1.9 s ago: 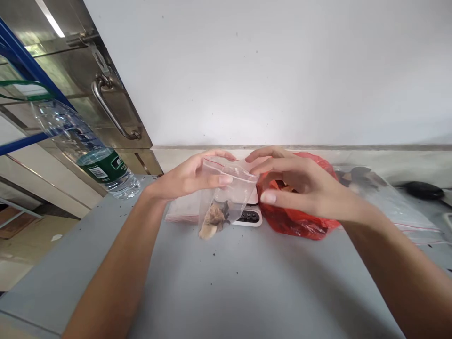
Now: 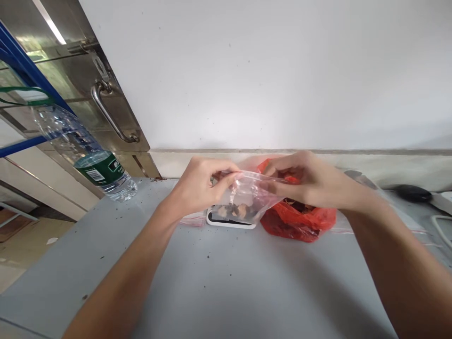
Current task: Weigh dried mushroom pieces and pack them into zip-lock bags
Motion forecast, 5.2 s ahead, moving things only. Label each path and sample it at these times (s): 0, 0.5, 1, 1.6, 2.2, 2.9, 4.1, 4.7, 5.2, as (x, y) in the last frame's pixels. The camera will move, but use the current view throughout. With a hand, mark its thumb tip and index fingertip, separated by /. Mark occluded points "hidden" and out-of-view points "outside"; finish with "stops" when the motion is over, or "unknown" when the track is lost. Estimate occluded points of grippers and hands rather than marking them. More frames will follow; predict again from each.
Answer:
clear zip-lock bag: (242, 198) (254, 201) (250, 191) (369, 156) (374, 192) stops
left hand: (239, 175)/(243, 186) (247, 176)/(248, 191) (238, 170)/(245, 175) (267, 145)/(272, 148) (306, 214)/(301, 214) (281, 212)/(281, 229) (275, 213)/(278, 226) (268, 211)/(271, 221) (269, 206)/(271, 215)
right hand: (259, 183)/(274, 196) (257, 181)/(277, 191) (265, 177)/(290, 181) (350, 158)/(335, 159) (377, 176)/(355, 169) (285, 206)/(295, 198) (278, 213)/(272, 204) (277, 206)/(279, 206) unknown

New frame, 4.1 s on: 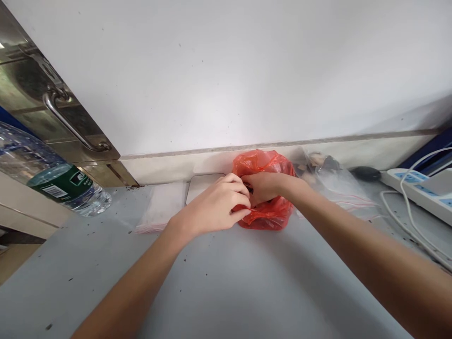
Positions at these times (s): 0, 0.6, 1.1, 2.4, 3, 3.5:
left hand: (245, 209)/(249, 222) (238, 208)/(242, 217) (237, 203)/(240, 212) (172, 202)/(177, 197) (171, 202)/(178, 195) (175, 200)/(181, 194)

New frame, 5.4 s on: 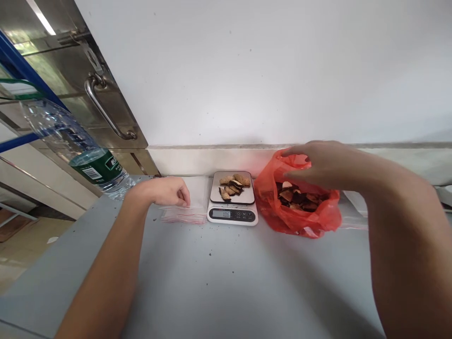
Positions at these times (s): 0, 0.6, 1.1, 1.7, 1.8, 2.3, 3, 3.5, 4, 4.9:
clear zip-lock bag: (186, 200) (191, 190) (210, 184) (195, 184) (193, 186) (194, 193) (195, 196) (201, 196) (203, 191) (196, 189)
handful of tan and brown dried mushroom pieces: (232, 186) (232, 186) (232, 186) (232, 186) (232, 186) (227, 184) (232, 186) (234, 186) (234, 171) (182, 203)
left hand: (185, 207)/(185, 209) (207, 173)/(196, 160) (219, 175)/(216, 155) (204, 194)/(208, 166) (199, 197)/(204, 171) (201, 205)/(207, 177) (208, 210)/(211, 178) (214, 210)/(216, 182) (227, 200)/(220, 178) (222, 196)/(220, 175)

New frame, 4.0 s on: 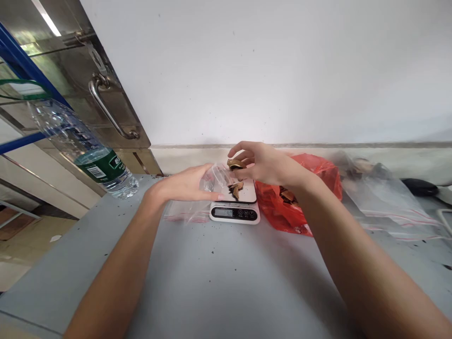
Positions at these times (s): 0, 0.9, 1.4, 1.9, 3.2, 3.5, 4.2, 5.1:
clear zip-lock bag: (205, 190) (198, 188) (195, 189) (197, 191) (207, 191) (207, 185) (231, 170) (237, 168)
handful of tan and brown dried mushroom pieces: (236, 169) (185, 200) (182, 201) (182, 204) (200, 207) (202, 211) (234, 194) (235, 191)
left hand: (229, 198)/(222, 177) (224, 195)/(222, 174) (220, 192)/(216, 176) (219, 197)/(218, 181) (230, 191)/(226, 182) (220, 175)/(231, 176) (243, 188)/(240, 148) (240, 152)/(231, 154)
right hand: (230, 176)/(225, 161) (232, 160)/(230, 162) (226, 199)/(220, 182) (238, 190)/(230, 189) (212, 165)/(217, 169) (226, 175)/(230, 169) (244, 158)/(271, 154) (248, 166)/(262, 171)

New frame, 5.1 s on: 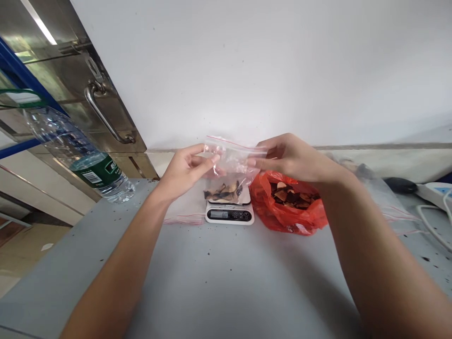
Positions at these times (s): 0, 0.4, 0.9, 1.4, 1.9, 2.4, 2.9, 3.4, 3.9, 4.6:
clear zip-lock bag: (230, 171) (232, 177) (235, 187) (237, 191) (241, 188) (233, 183) (278, 167) (366, 180) (363, 181) (361, 179)
handful of tan and brown dried mushroom pieces: (225, 193) (229, 195) (231, 207) (235, 209) (235, 207) (227, 200) (259, 181) (363, 166) (363, 169) (353, 170)
left hand: (231, 156)/(224, 158) (231, 153)/(221, 164) (233, 160)/(223, 171) (234, 166)/(238, 171) (233, 166)/(239, 174) (226, 159)/(230, 166) (260, 144)/(269, 136) (307, 207)/(312, 211) (317, 204)/(318, 214) (269, 202)/(273, 170)
right hand: (240, 170)/(254, 174) (248, 163)/(260, 168) (246, 171)/(265, 178) (242, 169)/(265, 177) (239, 170)/(251, 179) (250, 173)/(262, 179) (286, 159)/(271, 160) (378, 194)/(363, 174) (358, 171)/(352, 160) (292, 173)/(272, 165)

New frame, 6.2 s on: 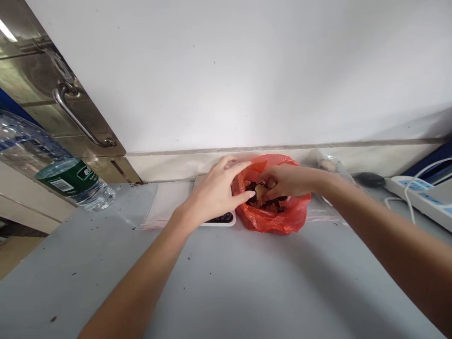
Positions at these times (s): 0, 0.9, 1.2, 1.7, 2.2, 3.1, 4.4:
handful of dark and tan dried mushroom pieces: (263, 191) (218, 182) (205, 179) (208, 191) stops
left hand: (251, 192)/(250, 165) (198, 205)/(204, 183) (173, 198)/(177, 180) (177, 201)/(184, 183) (179, 203)/(185, 186) (164, 220)/(170, 218) (177, 210)/(184, 200)

